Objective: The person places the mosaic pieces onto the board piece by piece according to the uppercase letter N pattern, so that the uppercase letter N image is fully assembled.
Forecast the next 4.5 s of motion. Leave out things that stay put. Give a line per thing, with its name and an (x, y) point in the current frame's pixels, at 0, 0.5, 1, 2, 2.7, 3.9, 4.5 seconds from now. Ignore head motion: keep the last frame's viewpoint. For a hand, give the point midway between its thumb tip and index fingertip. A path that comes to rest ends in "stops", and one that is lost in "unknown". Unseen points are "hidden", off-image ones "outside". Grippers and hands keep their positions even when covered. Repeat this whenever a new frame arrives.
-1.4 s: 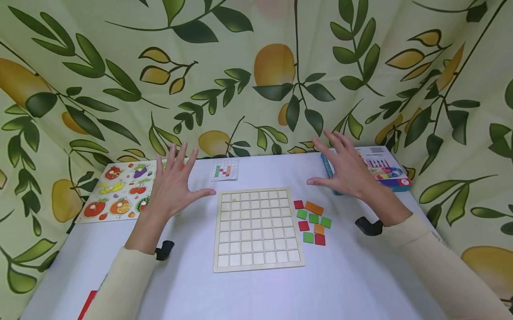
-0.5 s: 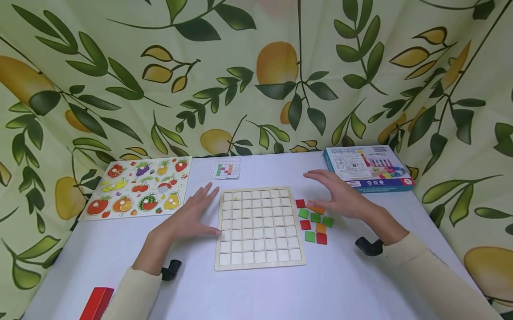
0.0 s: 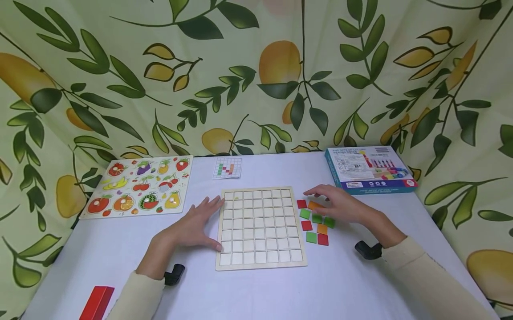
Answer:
orange square tile: (313, 205) (312, 205) (311, 205) (312, 202) (296, 197) (267, 209) (268, 209)
right hand: (311, 206) (314, 209) (314, 209) (315, 206) (297, 200) (269, 213) (270, 212)

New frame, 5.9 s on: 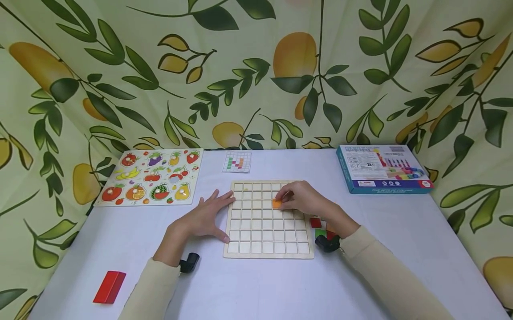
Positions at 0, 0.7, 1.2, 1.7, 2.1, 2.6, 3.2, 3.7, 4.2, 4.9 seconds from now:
orange square tile: (333, 209) (333, 209) (333, 209) (333, 209) (333, 209) (334, 210) (335, 211) (335, 210) (335, 208) (315, 198)
right hand: (281, 205) (313, 194) (327, 202) (335, 209) (335, 212) (335, 214) (335, 215) (335, 215) (335, 210) (319, 202)

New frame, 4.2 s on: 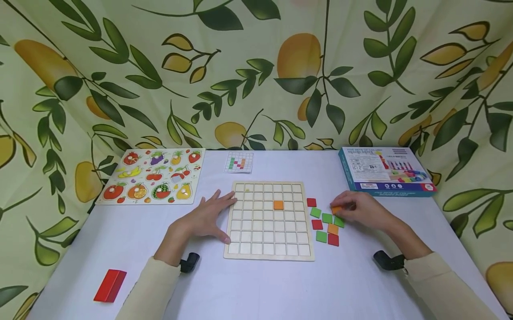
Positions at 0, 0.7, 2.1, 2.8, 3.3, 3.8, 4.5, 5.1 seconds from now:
orange square tile: (337, 210) (318, 199) (283, 209) (279, 214) stops
right hand: (337, 212) (321, 204) (286, 211) (281, 219) (280, 220) (280, 220) (280, 220) (282, 216)

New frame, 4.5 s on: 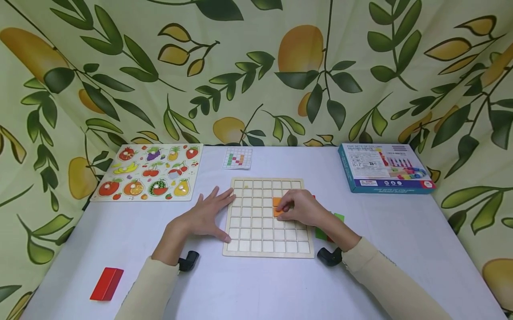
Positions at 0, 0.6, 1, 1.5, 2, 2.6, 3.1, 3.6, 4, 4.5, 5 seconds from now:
orange square tile: (332, 226) (332, 226) (332, 226) (332, 226) (332, 226) (332, 227) (332, 227) (333, 228) (332, 224) (316, 219) (297, 223)
right hand: (280, 218) (281, 214) (293, 207) (320, 219) (335, 228) (335, 230) (335, 232) (333, 234) (330, 229) (315, 223) (298, 227)

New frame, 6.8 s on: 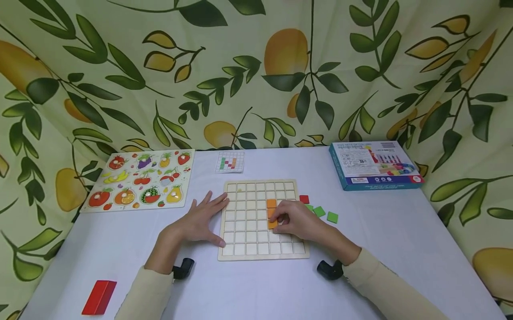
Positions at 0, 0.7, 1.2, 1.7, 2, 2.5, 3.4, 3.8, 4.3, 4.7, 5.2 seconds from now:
right hand: (273, 229) (273, 231) (273, 231) (273, 231) (274, 231) (293, 208) (307, 204) (308, 202) (307, 203) (306, 204) (309, 199)

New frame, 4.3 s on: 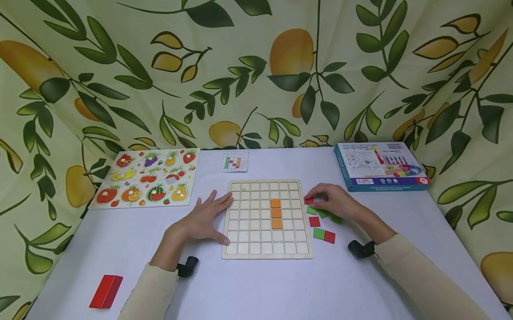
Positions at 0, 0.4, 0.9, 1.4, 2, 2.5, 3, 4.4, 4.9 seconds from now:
red square tile: (309, 201) (309, 202) (311, 197) (305, 210) (287, 228) (280, 235) stops
right hand: (311, 203) (310, 204) (313, 199) (305, 212) (289, 234) (279, 242) (277, 242) (288, 234) (320, 226)

